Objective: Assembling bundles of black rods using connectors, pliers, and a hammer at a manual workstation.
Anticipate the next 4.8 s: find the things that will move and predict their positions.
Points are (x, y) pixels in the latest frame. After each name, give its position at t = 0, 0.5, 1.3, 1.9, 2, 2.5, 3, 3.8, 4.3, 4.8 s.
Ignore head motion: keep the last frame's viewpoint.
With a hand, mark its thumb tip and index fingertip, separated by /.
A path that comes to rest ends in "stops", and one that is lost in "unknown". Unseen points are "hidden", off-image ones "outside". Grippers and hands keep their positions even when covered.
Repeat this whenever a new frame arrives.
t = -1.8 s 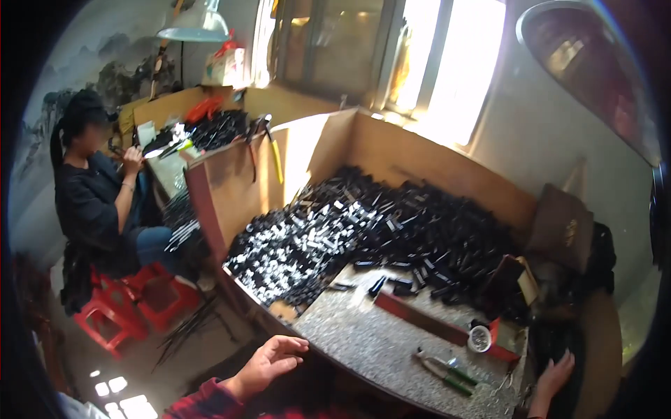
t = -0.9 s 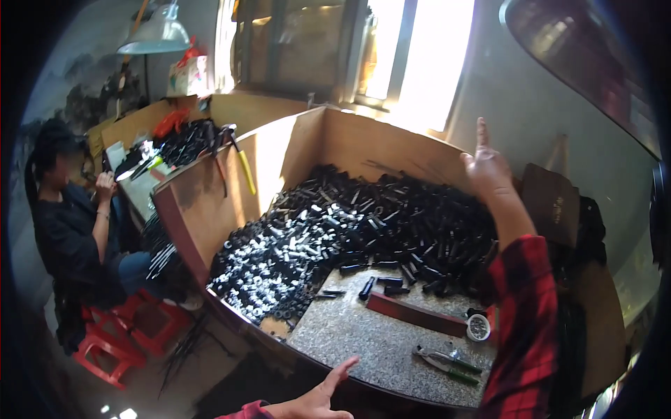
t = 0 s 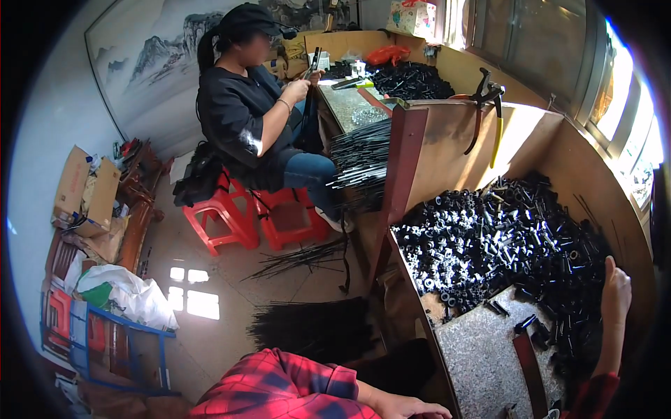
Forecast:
left hand: outside/(452, 414) (406, 416)/(427, 395) unknown
right hand: (612, 261)/(612, 281) (495, 375)/(509, 384) (457, 416)/outside outside outside outside outside unknown

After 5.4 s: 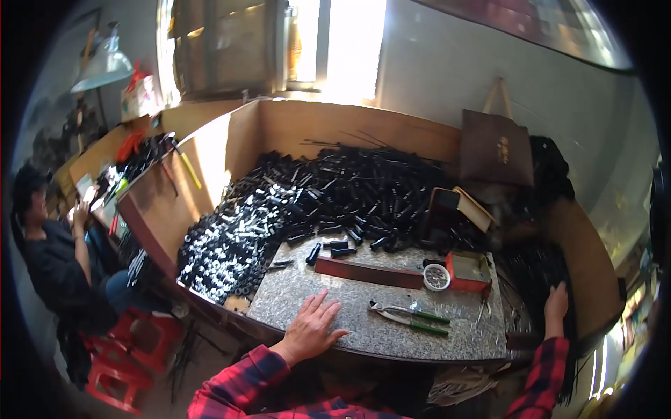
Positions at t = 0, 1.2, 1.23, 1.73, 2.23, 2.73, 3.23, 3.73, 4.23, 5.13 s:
bundle of black rods: hidden (339, 270) (339, 270) (304, 261) (285, 274) (277, 283) (259, 287) (272, 294) (359, 287) (357, 265)
green-handled pliers: (409, 317) (409, 317) (409, 317) (409, 317) (409, 317) (430, 316) (442, 316) stops
left hand: (347, 333)/(341, 305) (332, 253)/(336, 237) (327, 250)/(332, 235) (297, 234)/(299, 225) (289, 242)/(287, 233) (290, 262)/(287, 250) (264, 259)/(260, 249) (275, 265)/(272, 256) (380, 278)/(380, 259) (374, 281)/(394, 270)
right hand: (554, 288)/(560, 286) (347, 310)/(355, 306) (346, 312)/(353, 308) (361, 356)/(364, 359) (410, 328)/(421, 320) (440, 326)/(445, 317) (519, 313)/(525, 311) (541, 315)/(542, 315) (464, 297)/(466, 293) (364, 374)/(360, 367)

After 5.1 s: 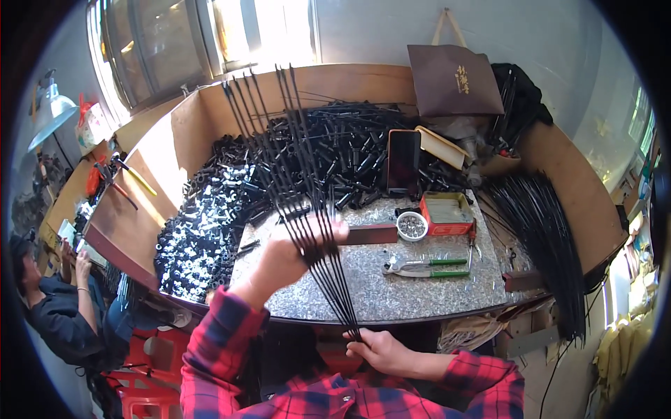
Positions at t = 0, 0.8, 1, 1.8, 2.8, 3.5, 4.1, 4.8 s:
bundle of black rods: (312, 233) (339, 291) (341, 287) (338, 283) stops
left hand: (328, 247)/(346, 231) (342, 329)/(355, 298) (346, 337)/(357, 295) (336, 321)/(354, 287) (350, 335)/(343, 286) (347, 330)/(344, 287) (340, 318)/(343, 287) (342, 320)/(344, 285)
right hand: (351, 345)/(347, 338) (351, 343)/(348, 322) (364, 353)/(358, 338) (438, 207)/(438, 198) (446, 195)/(445, 194) (364, 232)/(356, 227) (366, 231)/(354, 222) unknown

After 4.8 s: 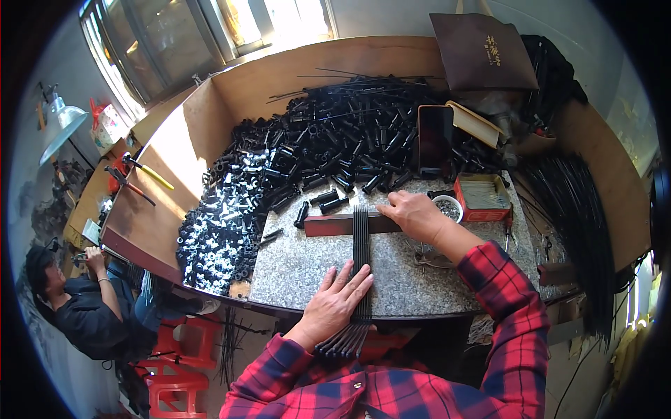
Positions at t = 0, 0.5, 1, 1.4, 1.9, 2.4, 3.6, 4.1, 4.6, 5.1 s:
left hand: (369, 312)/(372, 275) (368, 311)/(373, 276) (368, 313)/(370, 274) (356, 308)/(370, 273) (352, 314)/(365, 275) (367, 317)/(377, 277) (354, 305)/(373, 275) (373, 320)/(372, 277) (375, 324)/(371, 277) unknown

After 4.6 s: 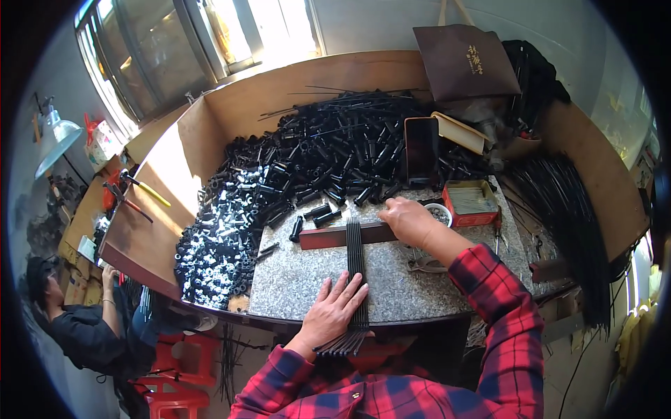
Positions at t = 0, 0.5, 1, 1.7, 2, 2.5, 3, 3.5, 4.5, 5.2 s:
right hand: (392, 222)/(389, 221) (387, 221)/(384, 220) (385, 220)/(381, 219) (388, 220)/(380, 218) (385, 219)/(375, 214) (388, 220)/(381, 217) (384, 220)/(376, 218) (374, 216)/(364, 214) (493, 183)/(494, 178) (478, 203)/(478, 194)

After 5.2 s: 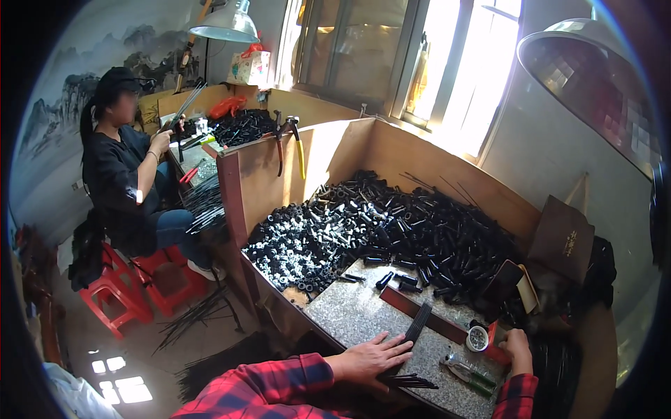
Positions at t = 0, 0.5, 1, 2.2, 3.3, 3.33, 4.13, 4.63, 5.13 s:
bundle of black rods: (409, 339) (407, 342) hidden (412, 342) hidden hidden hidden (404, 339) (439, 352)
right hand: (502, 346)/(505, 340) (503, 338)/(503, 335) (504, 342)/(505, 333) (503, 341)/(506, 334) (492, 335)/(495, 329) (492, 336)/(494, 330) (477, 345)/(478, 338) (481, 352)/(483, 347) (473, 394)/(475, 384)

